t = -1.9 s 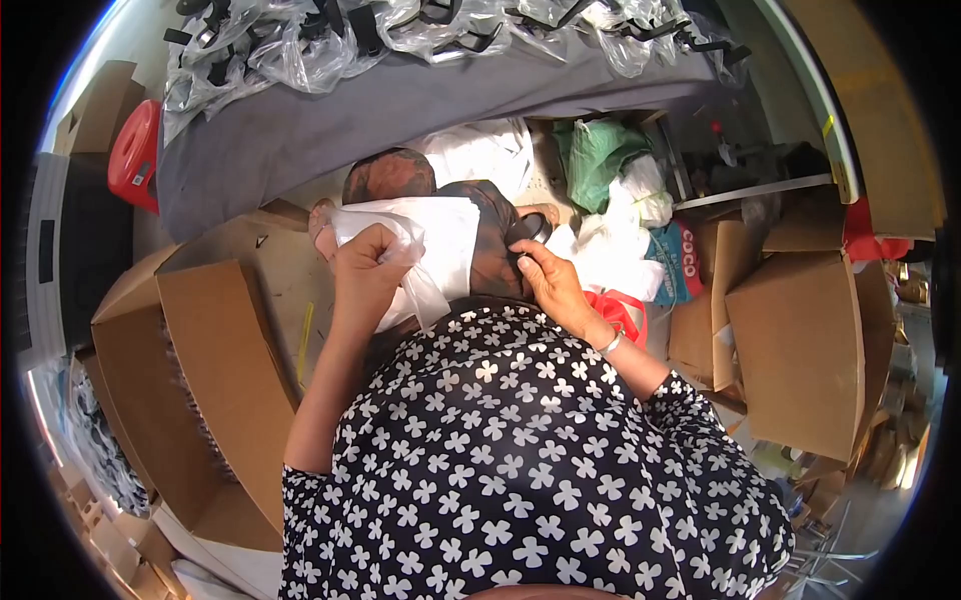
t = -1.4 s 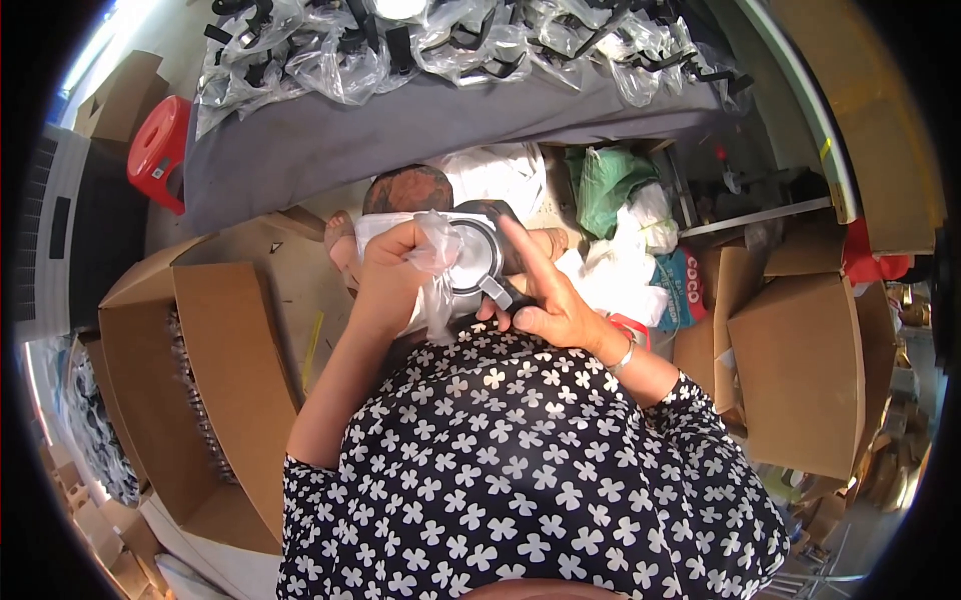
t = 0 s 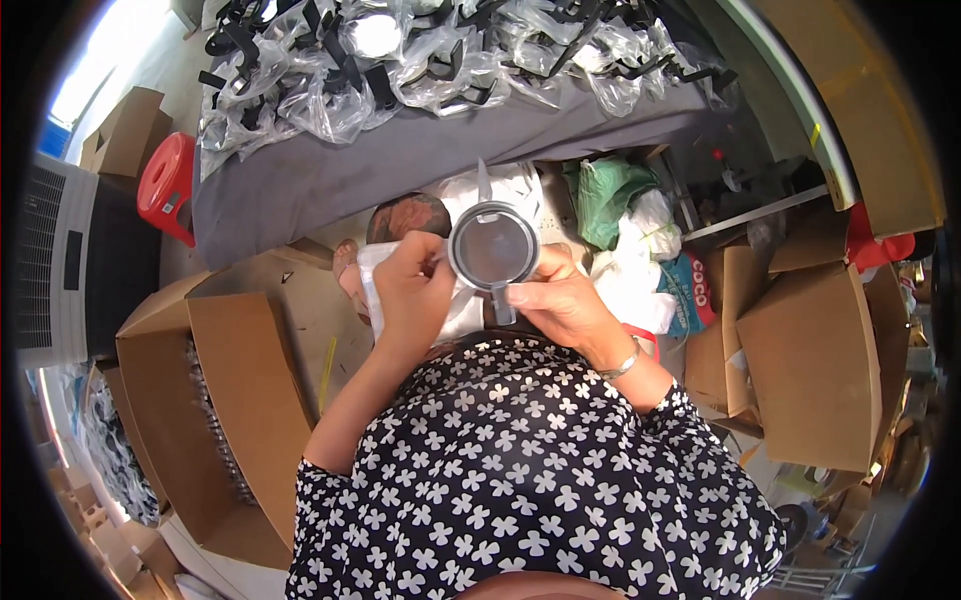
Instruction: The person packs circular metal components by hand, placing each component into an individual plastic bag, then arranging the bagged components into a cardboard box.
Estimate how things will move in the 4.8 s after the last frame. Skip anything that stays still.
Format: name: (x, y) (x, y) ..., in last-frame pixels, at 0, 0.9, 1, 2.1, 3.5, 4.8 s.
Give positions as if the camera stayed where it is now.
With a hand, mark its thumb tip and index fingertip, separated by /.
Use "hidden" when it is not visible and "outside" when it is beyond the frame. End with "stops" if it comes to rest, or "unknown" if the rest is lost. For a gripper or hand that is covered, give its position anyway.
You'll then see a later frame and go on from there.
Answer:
round metal component with black handle: (493, 247) (401, 209) (388, 203) hidden hidden hidden
clear plastic bag: (463, 277) (406, 230) (393, 223) hidden hidden hidden
round metal component with black handle: hidden hidden hidden outside (562, 80) (513, 251)
left hand: (449, 250)/(445, 250) (463, 291)/(466, 287) (455, 287)/(457, 282) (380, 295)/(382, 298) (486, 302)/(458, 294) (436, 278)/(429, 281)
right hand: (509, 289)/(495, 256) (427, 243)/(419, 225) (414, 239)/(408, 223) outside (586, 91)/(588, 93) (511, 290)/(509, 270)

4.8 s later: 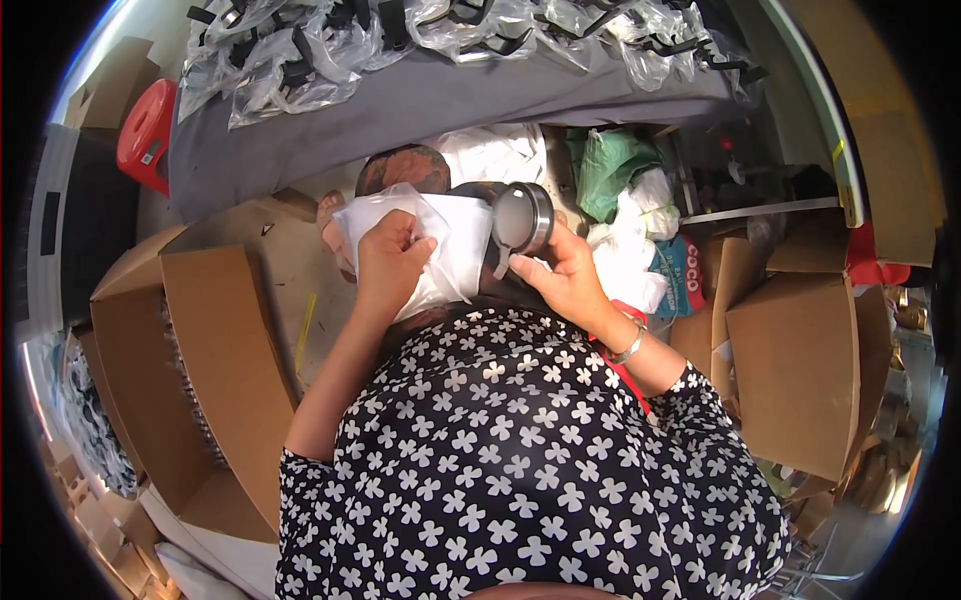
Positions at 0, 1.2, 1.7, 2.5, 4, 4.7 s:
round metal component with black handle: (521, 217) (476, 187) (462, 193) (459, 197) (461, 159) (445, 174)
clear plastic bag: (413, 240) (412, 254) (429, 276) (429, 297) (426, 271) (413, 274)
left hand: (431, 239)/(424, 242) (364, 237)/(362, 213) (431, 261)/(430, 252) (446, 261)/(451, 254) (412, 235)/(403, 240) (429, 231)/(424, 221)
right hand: (515, 259)/(515, 237) (491, 229)/(470, 199) (481, 241)/(461, 215) (494, 229)/(461, 210) (471, 200)/(462, 172) (476, 200)/(444, 182)

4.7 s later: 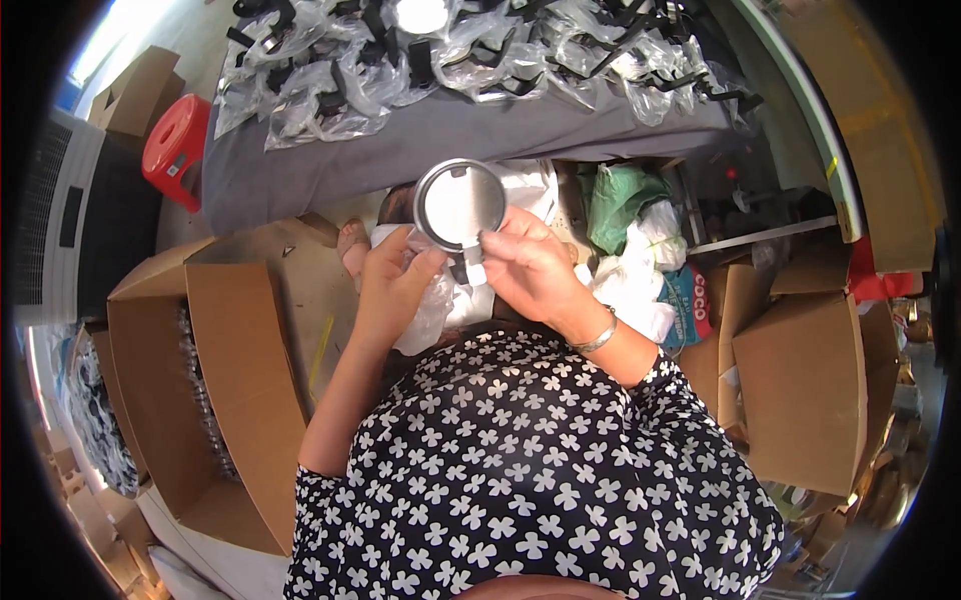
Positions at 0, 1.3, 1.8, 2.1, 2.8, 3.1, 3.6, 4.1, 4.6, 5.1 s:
round metal component with black handle: (459, 206) (450, 220) (457, 215) (450, 211) (408, 199) (324, 202) (254, 107) hidden hidden hidden
clear plastic bag: (429, 297) (430, 297) (432, 282) (426, 281) (412, 218) (336, 208) (247, 113) hidden hidden hidden
clear plastic bag: hidden hidden hidden hidden hidden (407, 320) (381, 292) (410, 255) (413, 223) (436, 152)
left hand: (445, 258)/(440, 248) (437, 258)/(430, 249) (416, 246)/(406, 246) (403, 236)/(402, 229) (445, 278)/(446, 272) (410, 275)/(410, 267) (341, 238)/(353, 231) (370, 208)/(367, 183) (380, 213)/(384, 215) (418, 130)/(400, 139)
right hand: (487, 229)/(459, 213) (468, 251)/(452, 231) (486, 241)/(462, 222) (470, 244)/(456, 227) (419, 215)/(427, 167) (352, 214)/(362, 203) (276, 124)/(276, 117) (405, 224)/(394, 215) (515, 72)/(516, 78) outside

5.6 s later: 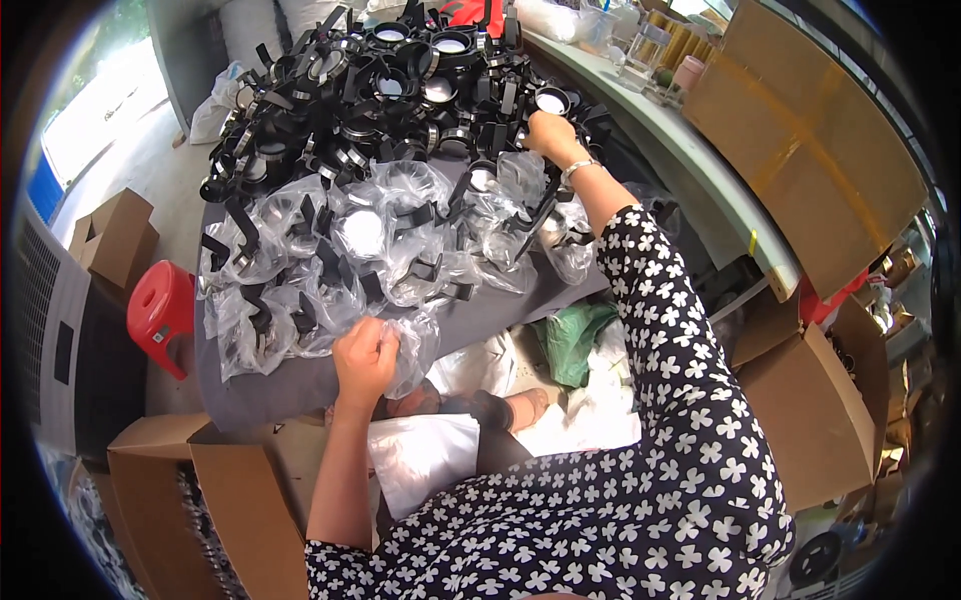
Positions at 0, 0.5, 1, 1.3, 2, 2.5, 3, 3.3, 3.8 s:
round metal component with black handle: (530, 139) (491, 147) (433, 405) (430, 385) (349, 374) (274, 248) hidden hidden hidden
clear plastic bag: (411, 349) (402, 354) (402, 381) (406, 406) (356, 386) (271, 252) hidden hidden hidden
left hand: (389, 333)/(381, 340) (381, 340)/(385, 341) (394, 374)/(395, 374) (391, 379)/(392, 377) (422, 439)/(419, 435) (453, 434)/(429, 436) (370, 322)/(359, 336) stops
right hand: (527, 139)/(534, 134) (497, 166)/(507, 169) (460, 446)/(446, 421) (449, 411)/(440, 392) (376, 405)/(381, 392) (299, 258)/(299, 256) (370, 170)/(372, 162) (486, 169)/(489, 162) (446, 141)/(454, 142)

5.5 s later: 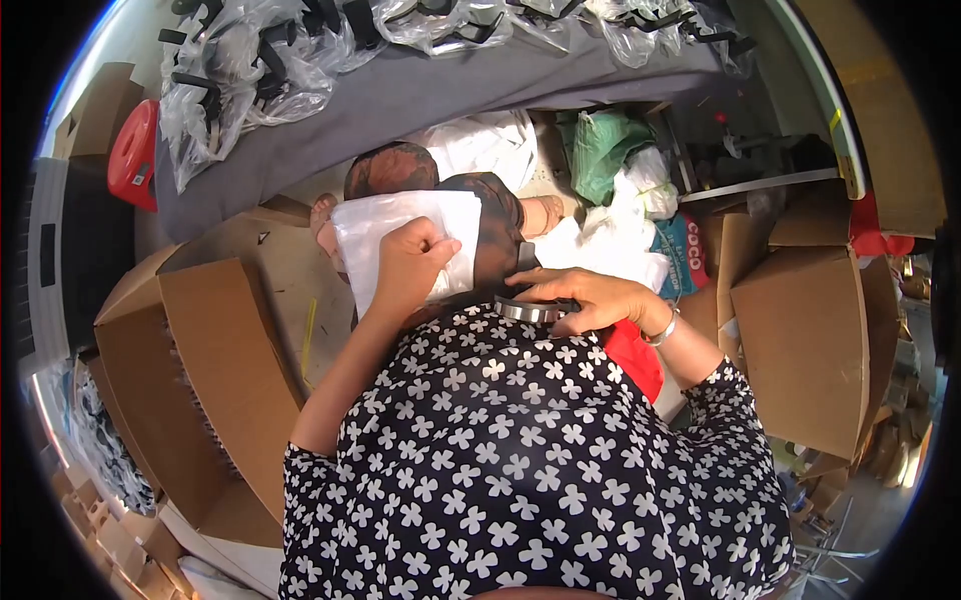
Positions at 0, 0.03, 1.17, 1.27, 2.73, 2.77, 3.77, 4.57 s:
round metal component with black handle: (532, 307) (531, 307) (434, 255) (413, 233) outside outside outside outside
clear plastic bag: (428, 270) (427, 270) (421, 278) (410, 231) outside outside outside outside
clear plastic bag: hidden hidden hidden hidden (464, 227) (455, 230) (393, 150) (421, 145)
left hand: (452, 244)/(432, 257) (452, 246)/(432, 257) (404, 231)/(403, 240) (436, 255)/(433, 259) (413, 259)/(412, 255) (405, 253)/(405, 248) (349, 196)/(356, 193) (392, 139)/(396, 153)
right hand: (550, 330)/(519, 306) (549, 329)/(518, 305) (441, 286)/(442, 273) (435, 271)/(433, 235) outside outside (434, 153)/(431, 159) (459, 116)/(484, 166)

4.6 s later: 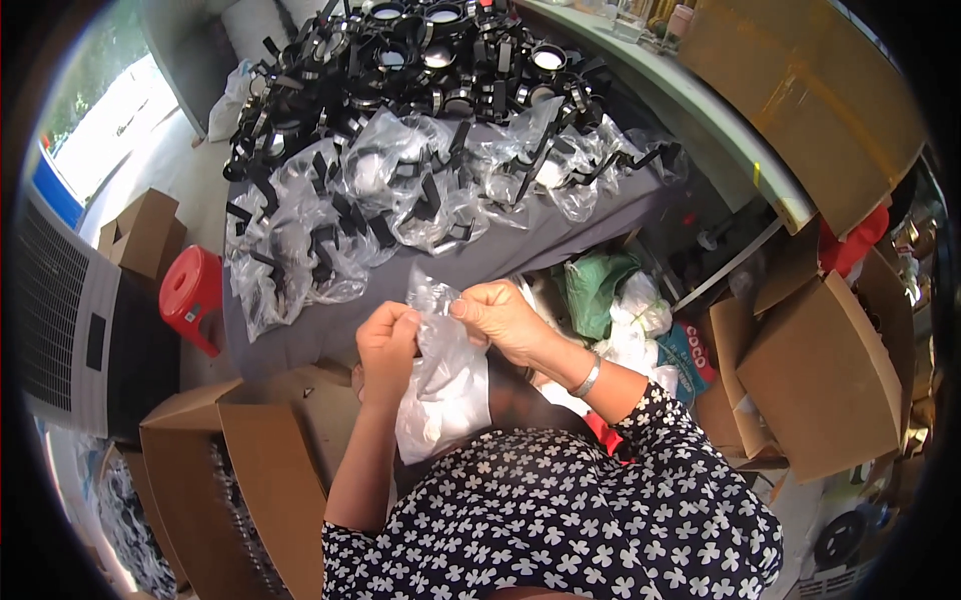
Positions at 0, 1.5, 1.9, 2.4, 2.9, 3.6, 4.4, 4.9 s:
clear plastic bag: (435, 318) (425, 288) (428, 290) (423, 297) (428, 289) (431, 280) (463, 380) (462, 342)
round metal component with black handle: (392, 58) (392, 58) (392, 58) (365, 55) (340, 32) (463, 126) (458, 315) (479, 282)
left hand: (415, 314)/(419, 324) (407, 274)/(401, 282) (408, 272)/(402, 281) (408, 277)/(401, 284) (411, 276)/(405, 282) (400, 263)/(401, 266) (427, 339)/(444, 338) (441, 357)/(437, 364)
right hand: (456, 296)/(479, 328) (418, 99)/(418, 103) (437, 89)/(430, 89) (340, 51)/(361, 53) (347, 25)/(345, 33) (473, 165)/(468, 151) (485, 335)/(470, 321) (502, 316)/(498, 301)

